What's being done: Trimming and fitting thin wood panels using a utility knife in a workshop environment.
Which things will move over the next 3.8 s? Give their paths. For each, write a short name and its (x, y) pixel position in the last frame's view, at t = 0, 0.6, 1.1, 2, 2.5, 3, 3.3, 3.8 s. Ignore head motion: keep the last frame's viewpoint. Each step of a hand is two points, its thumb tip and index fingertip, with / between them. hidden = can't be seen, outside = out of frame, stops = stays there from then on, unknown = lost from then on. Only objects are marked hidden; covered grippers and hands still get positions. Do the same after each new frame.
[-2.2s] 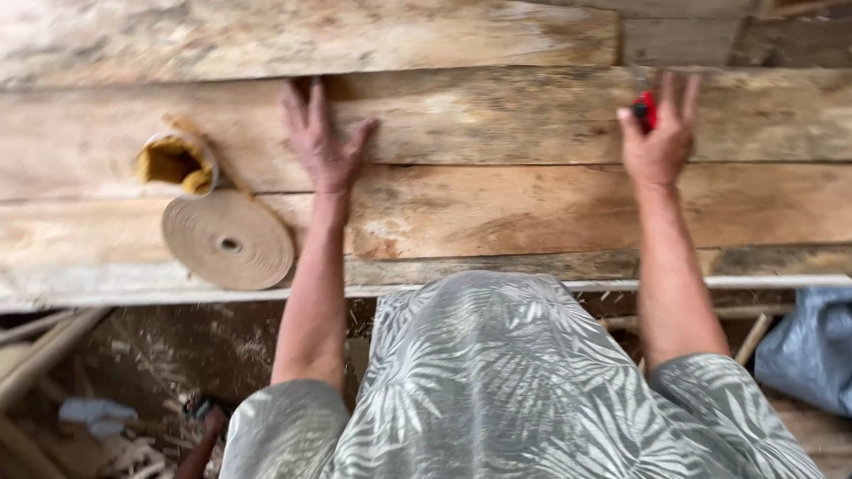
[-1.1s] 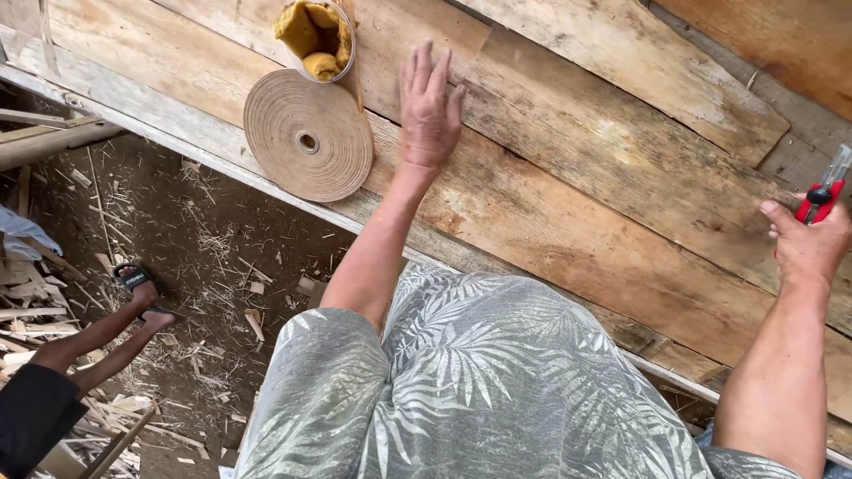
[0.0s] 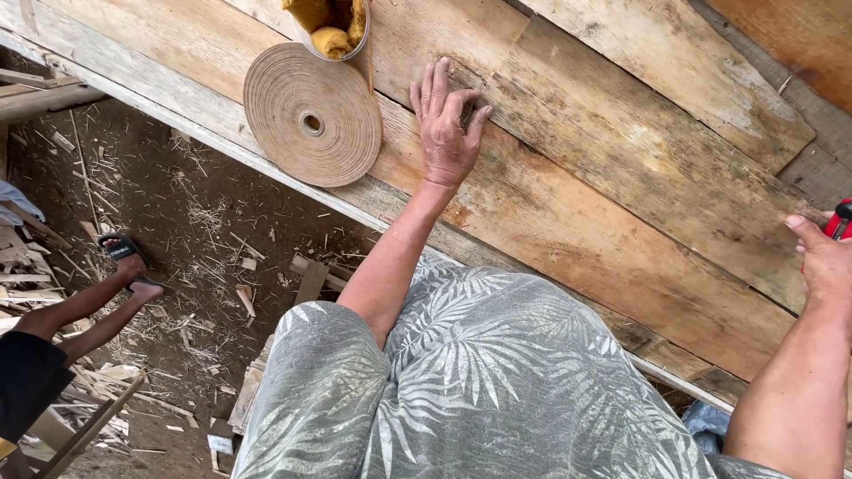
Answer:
red utility knife: (840, 220) (829, 222) (844, 215) (834, 208) (748, 164) (650, 111) stops
thin wood panel with dark mottling: (679, 176) (676, 177) (738, 215) (755, 222) (767, 224) (752, 205) (749, 204) (752, 214)
left hand: (491, 104)/(480, 100) (491, 101)/(475, 104) (598, 134)/(602, 65) (610, 138)/(605, 59) (594, 134)/(601, 56) (591, 131)/(595, 58) (592, 130)/(594, 55) (592, 129)/(591, 45)
right hand: (791, 213)/(822, 213) (787, 211)/(816, 210) (778, 214)/(818, 217) (773, 215)/(811, 212) (731, 146)/(782, 128) (635, 103)/(675, 68) stops

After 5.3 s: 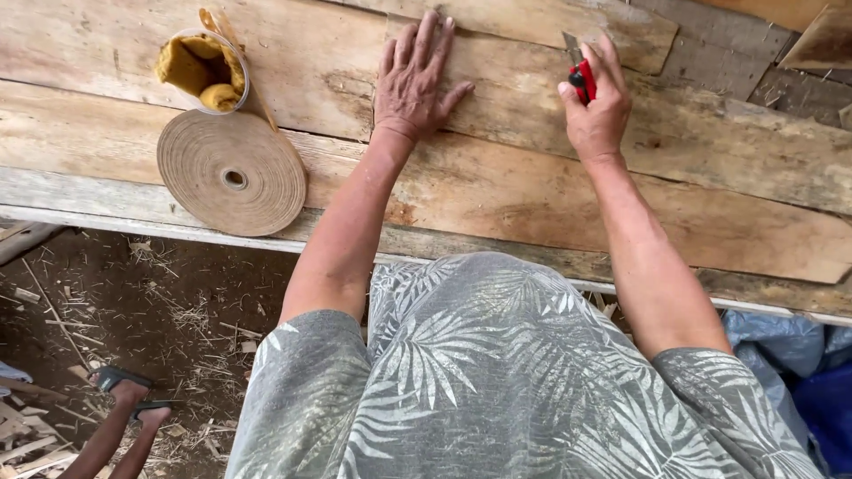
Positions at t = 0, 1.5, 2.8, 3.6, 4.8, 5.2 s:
red utility knife: (580, 77) (662, 177) stops
thin wood panel with dark mottling: (652, 126) (636, 119) (629, 117) (616, 112) stops
left hand: (475, 86)/(451, 24) (419, 83)/(385, 57) (412, 87)/(396, 75) (381, 99)/(373, 89) (402, 102)/(393, 106) (400, 102)/(396, 113)
right hand: (566, 84)/(588, 46) (639, 167)/(663, 177) (636, 173)/(664, 178) stops

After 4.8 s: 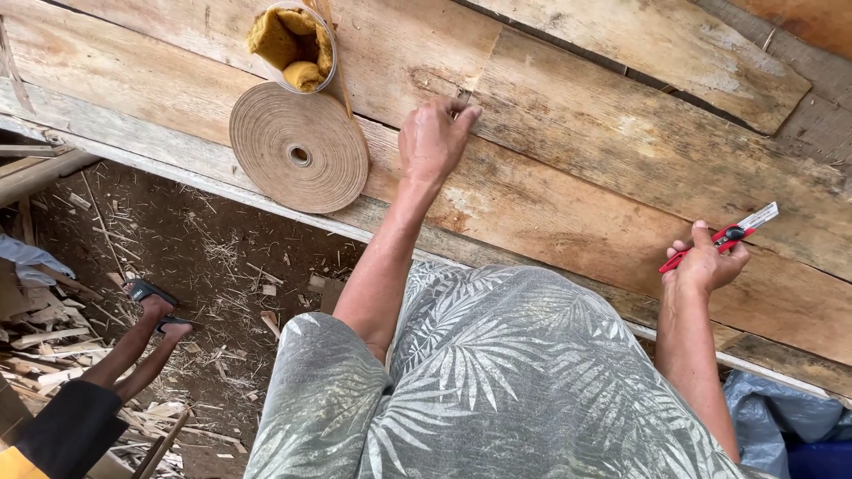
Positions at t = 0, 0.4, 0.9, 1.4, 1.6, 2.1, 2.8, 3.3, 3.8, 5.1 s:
red utility knife: (724, 237) (723, 237) (712, 231) (713, 231) (713, 231) (713, 234) (718, 232) (716, 240) (725, 240) (815, 276)
thin wood panel with dark mottling: (699, 162) (698, 163) (688, 159) (688, 159) (689, 161) (694, 159) (689, 160) (690, 163) (717, 181) (802, 236)
left hand: (475, 110)/(465, 111) (473, 110)/(467, 119) (463, 108)/(459, 116) (469, 106)/(456, 114) (468, 106)/(457, 116) (466, 107)/(458, 114) (467, 106)/(458, 115) (461, 117)/(452, 124) (462, 123)/(452, 123) (507, 125)/(501, 130)
right hand: (700, 226)/(725, 238) (698, 227)/(723, 238) (687, 220)/(711, 232) (688, 218)/(714, 231) (687, 217)/(713, 231) (687, 222)/(712, 233) (693, 219)/(715, 236) (692, 228)/(710, 241) (706, 220)/(710, 232) (806, 253)/(789, 252)

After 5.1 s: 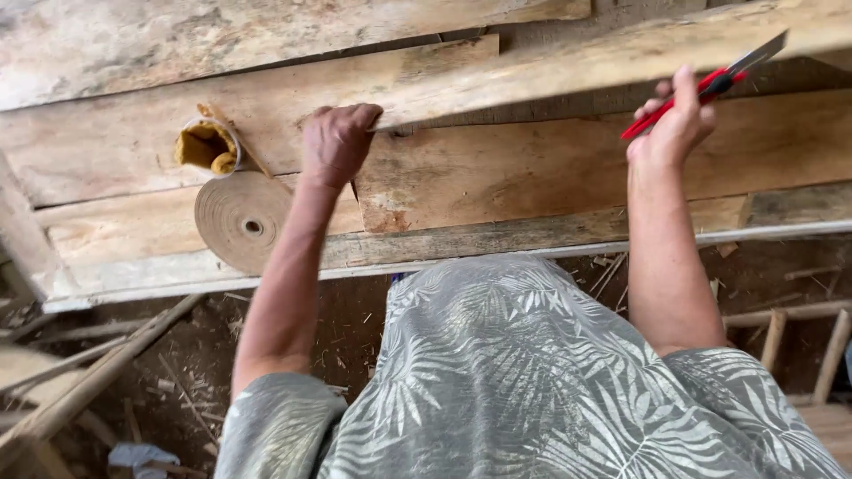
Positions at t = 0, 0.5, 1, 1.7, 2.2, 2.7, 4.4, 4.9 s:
red utility knife: (708, 85) (607, 152) (622, 93) (643, 122) (690, 136) (750, 91) hidden hidden
thin wood panel with dark mottling: (646, 56) (557, 46) (587, 40) (599, 72) (601, 89) (574, 83) (514, 80) (514, 87)
left hand: (372, 117)/(369, 124) (369, 118)/(342, 113) (346, 134)/(331, 134) (367, 81)/(352, 81) (393, 162)/(383, 102) (348, 128)/(354, 125) (353, 120)/(330, 111) (352, 138)/(345, 133)
right hand: (679, 71)/(675, 83) (580, 146)/(592, 143) (596, 83)/(620, 87) (621, 109)/(632, 112) (658, 129)/(665, 128) (709, 76)/(751, 70) unknown

